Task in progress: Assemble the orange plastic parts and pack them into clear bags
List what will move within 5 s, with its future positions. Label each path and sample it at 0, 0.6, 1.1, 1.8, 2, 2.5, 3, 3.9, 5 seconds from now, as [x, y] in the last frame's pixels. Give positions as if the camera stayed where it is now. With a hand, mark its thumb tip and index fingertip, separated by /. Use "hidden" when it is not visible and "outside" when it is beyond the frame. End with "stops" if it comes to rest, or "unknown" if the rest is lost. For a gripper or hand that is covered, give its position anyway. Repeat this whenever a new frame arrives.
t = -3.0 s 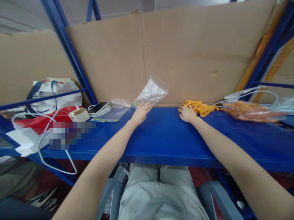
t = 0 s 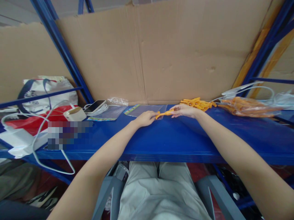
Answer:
clear plastic bag with colored header: [146, 111] [151, 109] [161, 110] [162, 113] [162, 113] [161, 113] [160, 112] [156, 112] [156, 112]
orange plastic part: [166, 114] [165, 113] [160, 110] [157, 113] [156, 113] [151, 113] [150, 115] [146, 113] [146, 113]
left hand: [154, 117]/[159, 115] [157, 117]/[165, 112] [144, 106]/[143, 97] [145, 112]/[147, 109] [145, 111]/[145, 109] [146, 112]/[147, 111] [144, 111]/[145, 108] [141, 110]/[140, 108] [141, 110]/[140, 109]
right hand: [170, 113]/[168, 112] [164, 114]/[165, 114] [161, 112]/[163, 112] [163, 117]/[163, 114] [164, 118]/[162, 114] [163, 118]/[160, 110] [164, 116]/[160, 110] [186, 107]/[189, 104] [187, 99]/[189, 97]

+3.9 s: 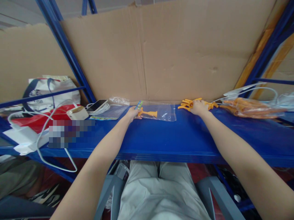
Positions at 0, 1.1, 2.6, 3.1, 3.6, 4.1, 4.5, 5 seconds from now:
orange plastic part: hidden [187, 98] [180, 106] [177, 108] [177, 111] [178, 109] [170, 110] [166, 111]
right hand: [188, 107]/[191, 104] [188, 99]/[191, 97] [185, 101]/[183, 104] [182, 103]/[180, 106] [180, 111]/[179, 108] [182, 111]/[183, 108] [174, 111]/[176, 109] [168, 113]/[171, 112]

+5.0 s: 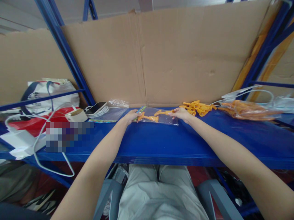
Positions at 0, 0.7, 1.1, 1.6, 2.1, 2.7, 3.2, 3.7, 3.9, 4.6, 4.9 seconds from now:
clear plastic bag with colored header: [158, 116] [160, 117] [163, 119] [163, 118] [162, 118] [153, 114] [153, 114] [153, 114] [153, 114] [153, 116] [154, 117]
orange plastic part: [148, 118] [151, 120] [152, 121] [153, 121] [152, 121] [143, 117] [143, 117] [143, 118] [143, 118] [143, 119] [145, 120]
orange plastic part: [165, 113] [163, 115] [160, 115] [158, 113] [156, 113] [145, 111] [145, 111] [145, 111] [145, 111] [146, 112] [148, 113]
orange plastic part: hidden hidden hidden hidden hidden [183, 110] [180, 113] [177, 114] [179, 113] [170, 114] [168, 115]
left hand: [143, 115]/[143, 113] [146, 116]/[146, 114] [149, 118]/[151, 116] [150, 118]/[153, 115] [148, 118]/[150, 117] [137, 116]/[141, 115] [137, 116]/[141, 115] [137, 116]/[142, 115] [137, 116]/[142, 115] [137, 118]/[143, 114] [144, 115]/[147, 110]
right hand: [167, 115]/[170, 114] [166, 117]/[170, 117] [164, 118]/[167, 117] [164, 116]/[163, 114] [165, 117]/[162, 114] [184, 111]/[186, 111] [183, 113]/[177, 109] [181, 116]/[180, 116] [184, 114]/[183, 115] [174, 114]/[174, 114] [171, 116]/[171, 116]

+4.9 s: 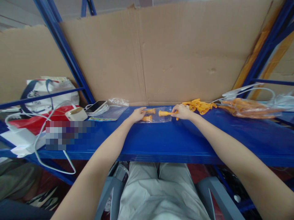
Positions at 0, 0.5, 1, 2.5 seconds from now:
orange plastic part: [148, 111] [149, 112] [152, 114] [153, 116]
orange plastic part: [168, 114] [167, 116] [167, 112] [161, 114]
left hand: [144, 113]/[147, 109] [146, 115]/[148, 111] [150, 114]/[151, 115] [147, 108]/[151, 108]
right hand: [172, 115]/[172, 115] [170, 117]/[170, 118] [171, 113]/[171, 114] [165, 115]/[162, 113]

